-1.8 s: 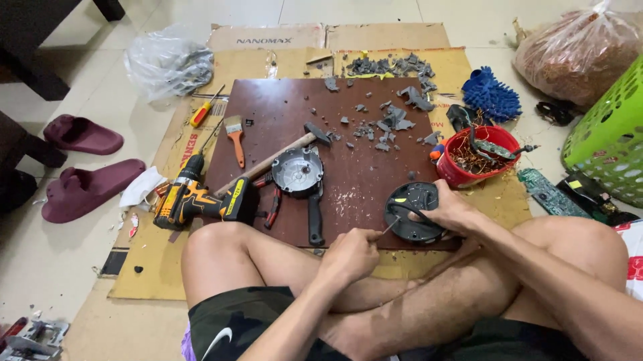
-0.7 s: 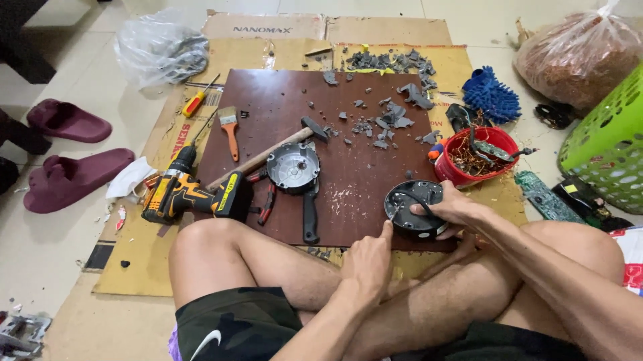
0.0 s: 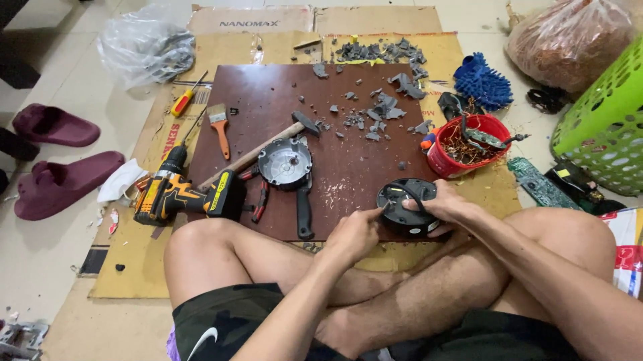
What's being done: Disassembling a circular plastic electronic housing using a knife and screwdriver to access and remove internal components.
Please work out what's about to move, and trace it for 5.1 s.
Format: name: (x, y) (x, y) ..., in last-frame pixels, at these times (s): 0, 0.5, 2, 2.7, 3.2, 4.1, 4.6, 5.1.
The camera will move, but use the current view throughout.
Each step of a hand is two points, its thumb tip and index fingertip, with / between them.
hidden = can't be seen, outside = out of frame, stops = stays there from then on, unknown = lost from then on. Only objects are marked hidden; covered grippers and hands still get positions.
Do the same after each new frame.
round black plastic housing: (408, 208) (405, 209) (402, 220) (408, 215) (405, 216) (401, 215) (395, 212) (398, 208)
thin metal-shaft screwdriver: (382, 210) (374, 207) (368, 237) (371, 237) (359, 244) (366, 223) (357, 222) (366, 220)
left hand: (374, 226)/(384, 212) (367, 217)/(375, 214) (356, 258)/(364, 242) (361, 259)/(367, 241) (344, 263)/(360, 251) (347, 234)/(348, 234) (341, 235)/(336, 245) (359, 240)/(366, 234)
right hand: (402, 206)/(428, 189) (402, 210)/(426, 189) (388, 209)/(384, 201) (379, 219)/(412, 175) (387, 222)/(410, 172) (389, 221)/(405, 181) (386, 217)/(391, 176) (386, 213)/(397, 174)

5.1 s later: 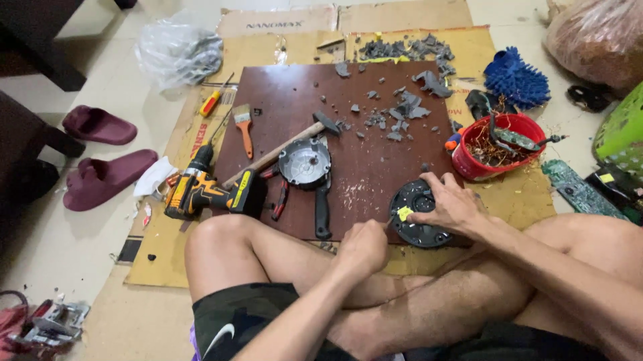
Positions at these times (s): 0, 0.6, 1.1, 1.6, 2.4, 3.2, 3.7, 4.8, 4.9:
thin metal-shaft screwdriver: (387, 225) (387, 221) (393, 218) (379, 231) hidden (385, 226) (382, 231) (405, 231) (405, 229)
left hand: (379, 244)/(386, 239) (367, 235)/(374, 230) (383, 239)/(389, 223) (363, 248)/(377, 239) (386, 231)/(389, 242) (386, 250)/(389, 229) (377, 248)/(377, 237) (398, 246)/(410, 236) (404, 244)/(415, 233)
right hand: (409, 218)/(422, 178) (414, 220)/(430, 180) (410, 217)/(429, 187) (407, 224)/(428, 187) (411, 216)/(434, 181) (413, 217)/(436, 179) (413, 225)/(433, 187) (412, 227)/(426, 192) (414, 224)/(428, 190)

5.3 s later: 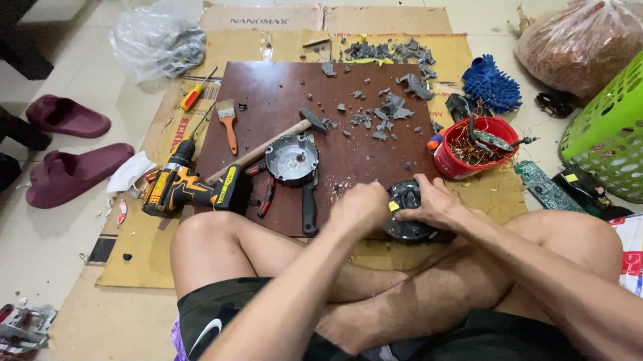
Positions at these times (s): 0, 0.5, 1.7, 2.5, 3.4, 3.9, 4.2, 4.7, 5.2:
round black plastic housing: (411, 211) (414, 219) (414, 212) (414, 214) (414, 219) (403, 195) (412, 161) (389, 169) (346, 162)
thin metal-shaft screwdriver: (380, 222) (367, 228) (378, 227) (392, 232) (375, 224) (396, 202) (380, 199) (358, 190) (331, 200)
left hand: (376, 206)/(382, 208) (353, 246)/(367, 233) (377, 241)/(382, 230) (391, 249)/(391, 238) (363, 236)/(373, 225) (381, 222)/(392, 206) (371, 222)/(379, 204) (353, 214)/(356, 193) (326, 225)/(330, 205)
right hand: (398, 218)/(414, 178) (401, 226)/(405, 186) (402, 222)/(401, 188) (406, 219)/(409, 192) (407, 188)/(418, 198) (420, 198)/(427, 200) (421, 167)/(423, 171) (393, 186)/(414, 187) (353, 167)/(370, 178)

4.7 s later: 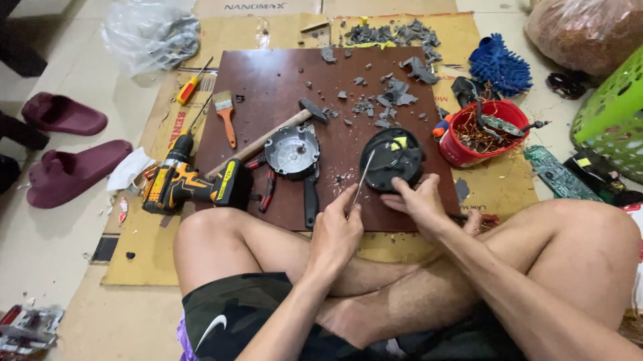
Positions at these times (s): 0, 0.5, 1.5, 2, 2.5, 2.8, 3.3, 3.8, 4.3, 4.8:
round black plastic housing: (392, 160) (347, 156) (366, 171) (369, 185) (367, 181) (368, 182) (367, 186) (368, 184) (383, 199) (368, 194)
thin metal-shaft screwdriver: (360, 185) (333, 196) (333, 206) (361, 200) (364, 199) (366, 198) (369, 195) (365, 202) (350, 207) (340, 210)
left hand: (356, 209)/(359, 187) (329, 222)/(332, 201) (324, 231)/(330, 214) (346, 216)/(356, 209) (358, 204)/(364, 205) (352, 220)/(361, 202) (357, 213)/(366, 205) (356, 224)/(363, 206) (338, 226)/(348, 211) (326, 234)/(339, 219)
right hand: (397, 178)/(418, 178) (354, 161)/(373, 171) (372, 187)/(391, 167) (375, 199)/(396, 177) (367, 200)/(391, 185) (370, 198)/(391, 184) (366, 204)/(389, 184) (370, 196)/(390, 182) (396, 196)/(400, 173) (368, 169)/(371, 164)

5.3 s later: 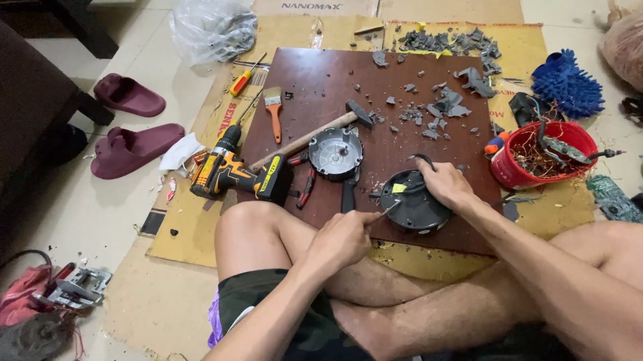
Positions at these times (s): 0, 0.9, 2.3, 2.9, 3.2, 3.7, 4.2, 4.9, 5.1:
round black plastic housing: (415, 201) (447, 219) (440, 228) (442, 226) (438, 226) (441, 231) (439, 226) (450, 209) (450, 211)
thin metal-shaft screwdriver: (384, 213) (422, 235) (404, 235) (409, 232) (411, 231) (416, 243) (418, 238) stops
left hand: (363, 231)/(379, 224) (414, 251)/(418, 240) (384, 253)/(397, 239) (393, 233)/(388, 234) (405, 255)/(408, 237) (406, 261)/(413, 247) (393, 239)/(396, 240) (413, 255)/(412, 239) (414, 258)/(412, 242)
right hand: (414, 162)/(416, 181) (449, 183)/(450, 189) (448, 194)/(447, 199) (444, 194)/(441, 196) (442, 193)/(441, 200) (442, 194)/(441, 200) (445, 194)/(443, 197) (464, 175)/(463, 179) (464, 177)/(464, 179)

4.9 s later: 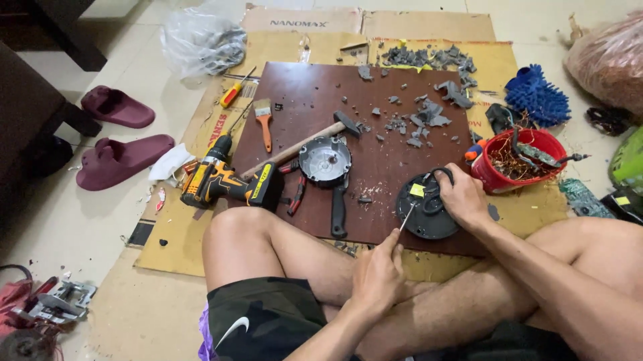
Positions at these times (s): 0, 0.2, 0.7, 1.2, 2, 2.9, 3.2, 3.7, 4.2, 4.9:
round black plastic housing: (429, 206) (429, 207) (439, 244) (438, 244) (437, 245) (439, 242) (431, 229) (431, 228) (427, 226) (440, 226)
thin metal-shaft screwdriver: (403, 225) (403, 228) (400, 240) (397, 253) (404, 263) (393, 230) (393, 215) (384, 214) (377, 213) (384, 232)
left hand: (396, 249)/(395, 234) (397, 251)/(395, 236) (390, 240)/(372, 252) (384, 261)/(374, 282) (390, 276)/(402, 302) (372, 232)/(360, 239) (370, 210)/(366, 219) (375, 195)/(370, 199) (363, 208)/(343, 206) (369, 234)/(352, 247)
right hand: (441, 173)/(440, 177) (440, 175)/(441, 177) (430, 205)/(439, 226) (427, 205)/(434, 226) (424, 209)/(427, 219) (436, 193)/(440, 199) (448, 185)/(451, 202) (436, 195)/(430, 205) (429, 192)/(425, 201) (429, 187)/(429, 197)

